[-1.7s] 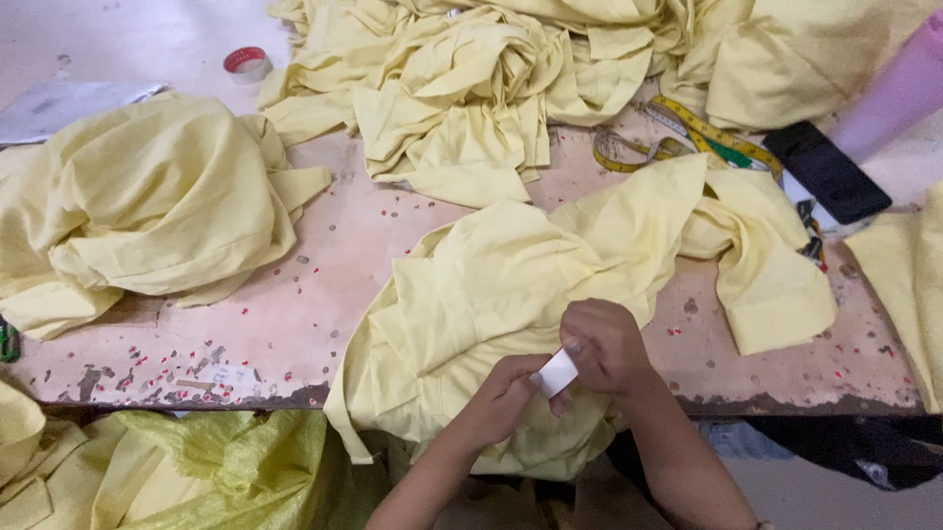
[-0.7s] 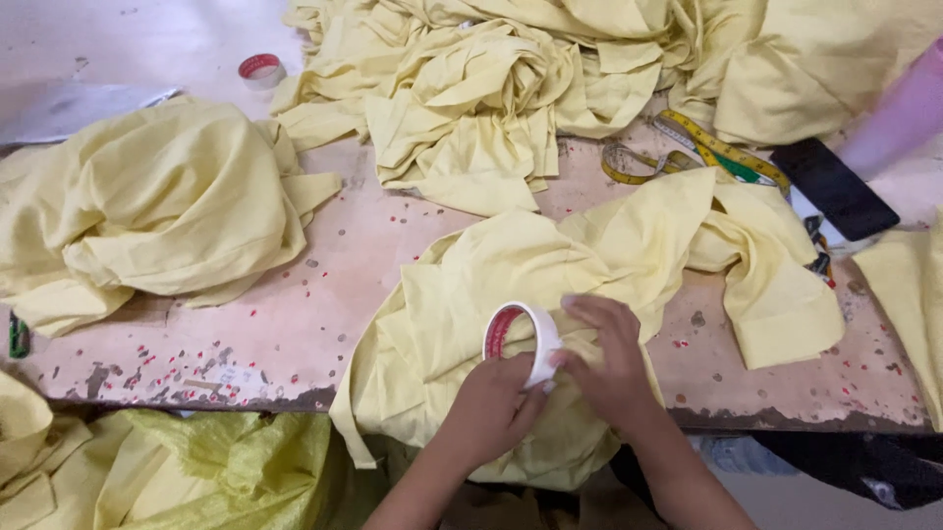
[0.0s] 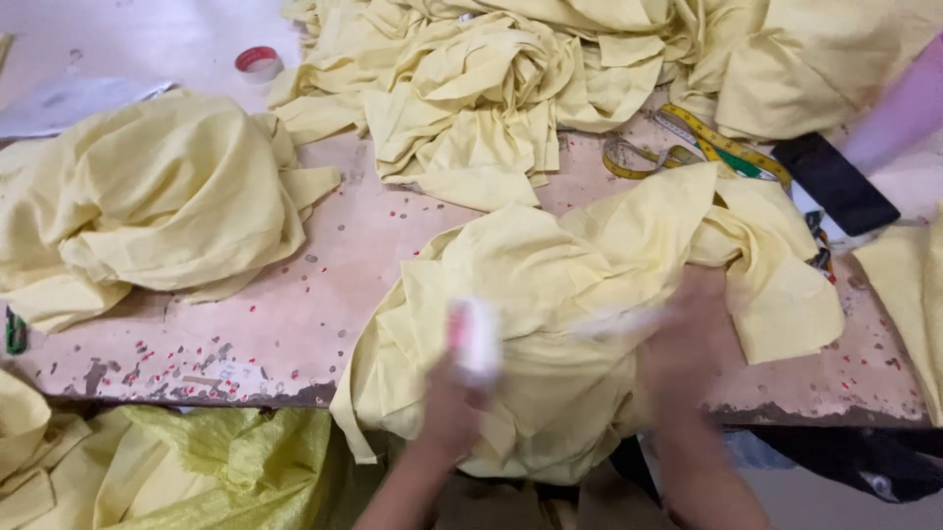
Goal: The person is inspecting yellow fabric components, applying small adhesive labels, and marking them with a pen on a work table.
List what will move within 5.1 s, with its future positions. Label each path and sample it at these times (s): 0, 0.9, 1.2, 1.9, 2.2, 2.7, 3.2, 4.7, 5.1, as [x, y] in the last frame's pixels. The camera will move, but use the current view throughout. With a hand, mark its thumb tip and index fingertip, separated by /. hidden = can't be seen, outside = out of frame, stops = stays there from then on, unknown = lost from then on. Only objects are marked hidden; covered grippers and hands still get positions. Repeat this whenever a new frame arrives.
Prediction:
white masking tape roll: [473, 342] [485, 334] [471, 370] [386, 446] [350, 478] [331, 476] [383, 449] [395, 472] [395, 470]
purple pen with charm: hidden hidden hidden hidden hidden hidden [572, 273] [574, 324] [576, 324]
small white tape label: [616, 322] [520, 287] [517, 301] stops
left hand: [462, 381]/[465, 394] [532, 391]/[519, 329] [470, 371]/[472, 323] [517, 326]/[526, 311] [472, 320]/[484, 305] [468, 341]/[479, 325] [526, 327]/[532, 300] [529, 365]/[521, 320] [531, 365]/[522, 318]
right hand: [667, 323]/[662, 331] [516, 270]/[525, 256] [519, 400]/[488, 286] [784, 195]/[777, 181] [776, 204]/[804, 208] [804, 197]/[828, 177] [625, 287]/[605, 266] [518, 338]/[534, 339] [521, 331]/[539, 339]

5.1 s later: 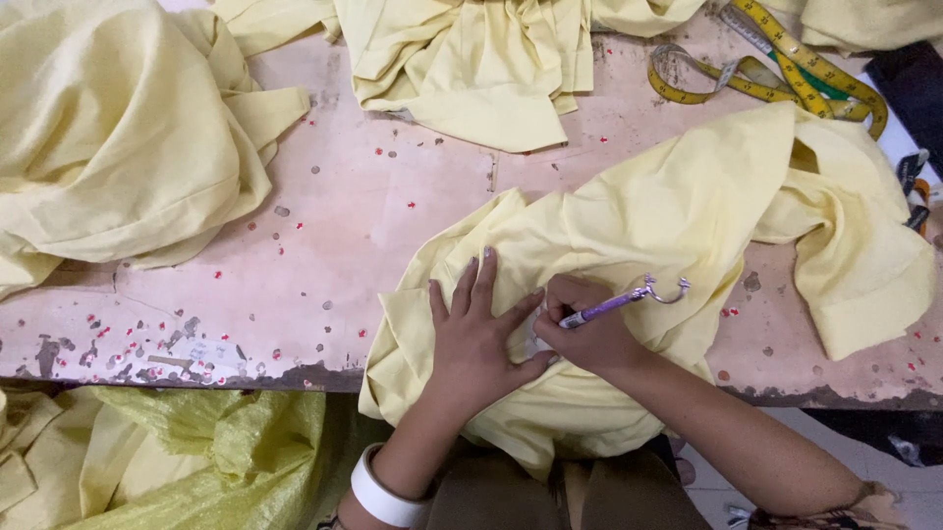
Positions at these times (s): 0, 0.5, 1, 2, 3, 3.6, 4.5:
white masking tape roll: [390, 487] [391, 488] [391, 492] [391, 491] [390, 487] [372, 505] outside
purple pen with charm: [607, 305] [610, 302] [627, 275] [608, 281] [618, 278] [750, 266] [846, 367]
left hand: [551, 357]/[541, 297] [552, 356]/[540, 296] [553, 359]/[538, 297] [551, 358]/[537, 295] [551, 358]/[536, 293] [542, 369]/[522, 274] [355, 313]/[348, 312]
right hand: [537, 310]/[560, 321] [541, 308]/[563, 314] [544, 299]/[568, 300] [542, 296]/[560, 301] [552, 289]/[572, 296] [711, 228]/[683, 264] [778, 323]/[772, 302]

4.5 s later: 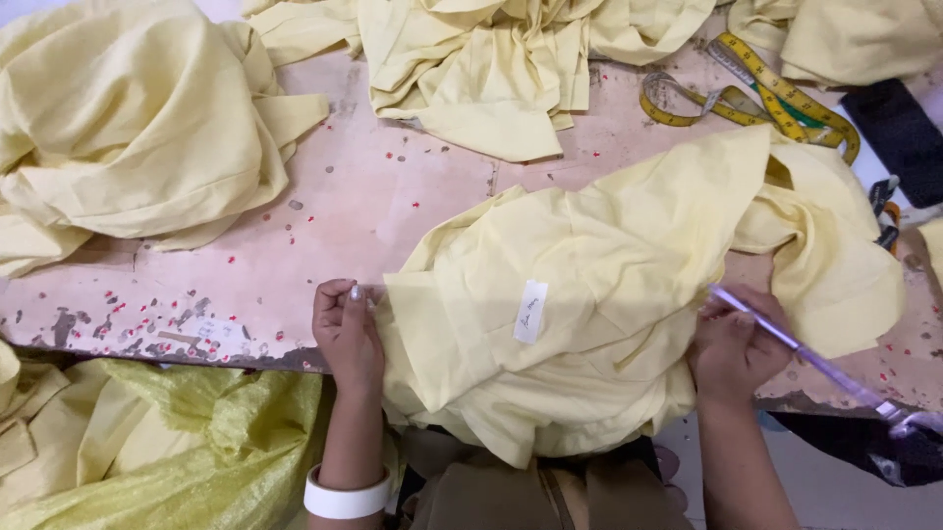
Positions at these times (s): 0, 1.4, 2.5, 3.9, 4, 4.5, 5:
white masking tape roll: [348, 495] [350, 361] [319, 302] stops
yellow long-sleeved garment: [575, 294] [594, 270] stops
purple pen with charm: [803, 350] [641, 215] [611, 235] [613, 229] [611, 228] [610, 228] [628, 210]
left hand: [358, 288]/[352, 287] [549, 277]/[555, 237] [541, 280]/[545, 221] stops
right hand: [743, 309]/[740, 293] [573, 209]/[573, 208] [543, 236]/[567, 239] [548, 229]/[570, 232] [548, 230]/[569, 232] [549, 227]/[570, 231] [559, 225]/[578, 226]

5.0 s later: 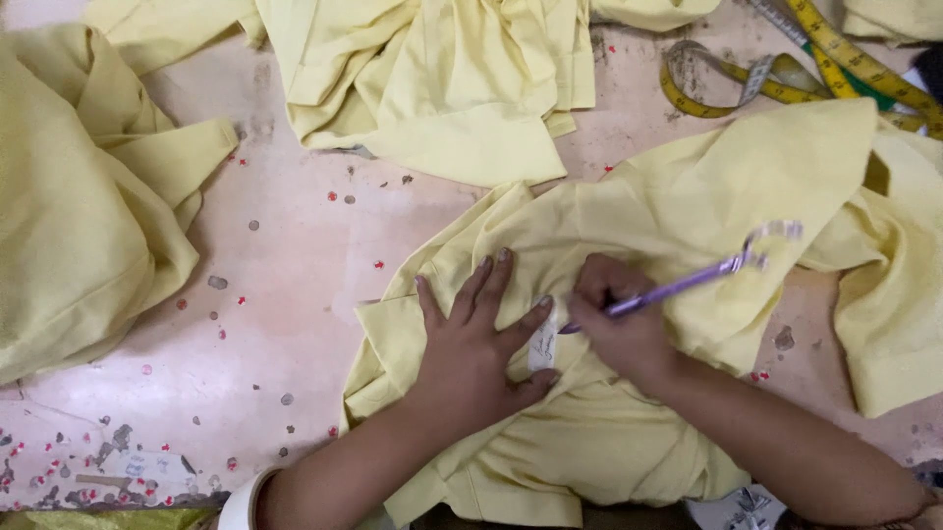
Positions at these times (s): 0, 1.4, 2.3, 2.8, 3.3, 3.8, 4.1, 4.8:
white masking tape roll: [248, 503] outside hidden hidden hidden outside outside outside
yellow long-sleeved garment: [609, 315] [584, 323] [579, 320] [571, 313] [562, 328] [577, 351] [587, 341] [616, 353]
purple pen with charm: [670, 289] [928, 104] [879, 114] outside outside stops
left hand: [554, 380]/[553, 305] [475, 366]/[456, 373] [477, 362]/[442, 342] [461, 357]/[424, 331] [354, 371]/[355, 357] [361, 461]/[278, 382] [386, 453]/[355, 419] outside/[466, 471]
right hand: [573, 301]/[601, 313] [925, 173]/[932, 151] [876, 189]/[916, 127] outside [804, 297]/[788, 218] [770, 343]/[782, 293] [788, 360]/[761, 331] [621, 479]/[608, 470]

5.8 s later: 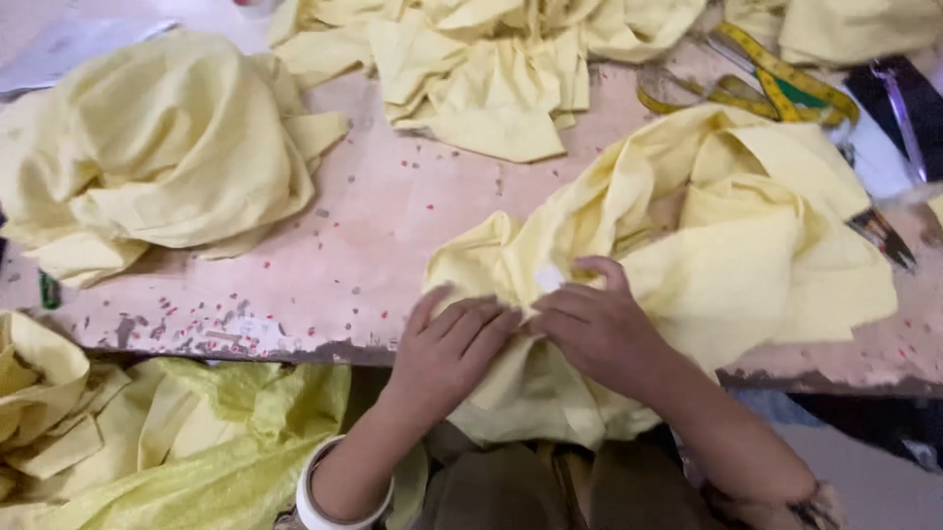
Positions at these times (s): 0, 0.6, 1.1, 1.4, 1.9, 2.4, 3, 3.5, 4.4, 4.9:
yellow long-sleeved garment: [611, 280] [628, 282] [538, 295] [459, 286] [507, 293] [519, 277] [499, 279] [507, 277] [508, 284] [521, 277]
left hand: [515, 325]/[512, 317] [516, 380]/[498, 333] [290, 246]/[303, 232] [187, 215]/[189, 205] [336, 189]/[335, 182] [319, 193]/[321, 180] [289, 198]/[288, 187] stops
right hand: [537, 323]/[538, 333] [551, 328]/[536, 333] [758, 170]/[751, 148] [696, 146]/[699, 154] [937, 122]/outside [914, 221]/[905, 191] outside outside outside outside

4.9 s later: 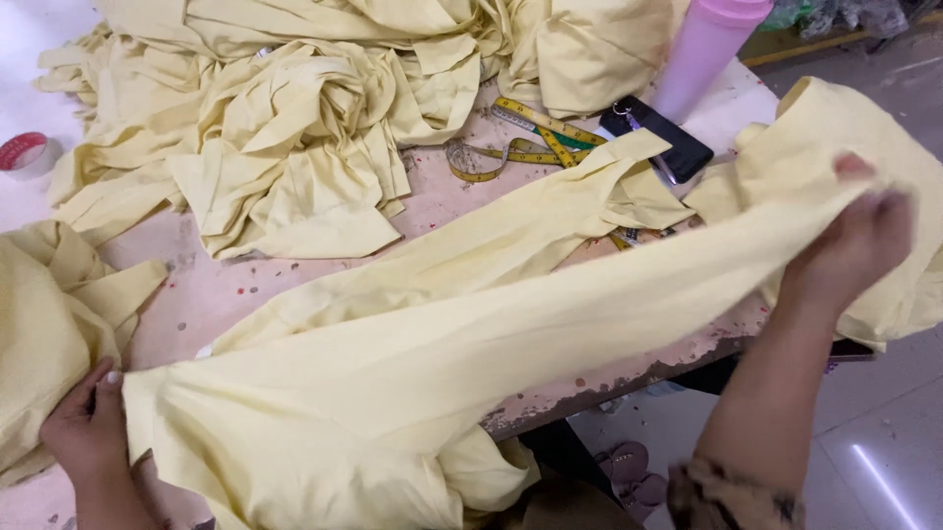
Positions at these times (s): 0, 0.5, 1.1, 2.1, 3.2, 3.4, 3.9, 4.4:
yellow long-sleeved garment: [383, 386] [366, 352] [374, 353] [375, 360] [417, 360] [422, 356] [409, 358] [408, 357]
left hand: [111, 380]/[106, 365] [115, 373]/[109, 361] [113, 376]/[106, 362] [94, 380]/[92, 368] [215, 309]/[196, 293] [335, 308]/[332, 299] [338, 300]/[332, 307] [328, 312]/[316, 287]
right hand: [854, 181]/[864, 164] [619, 144]/[627, 159] [633, 127]/[643, 128] [731, 105]/[736, 113] [682, 169]/[712, 135] [482, 394]/[465, 319] [441, 463]/[413, 400] [449, 452]/[424, 388]

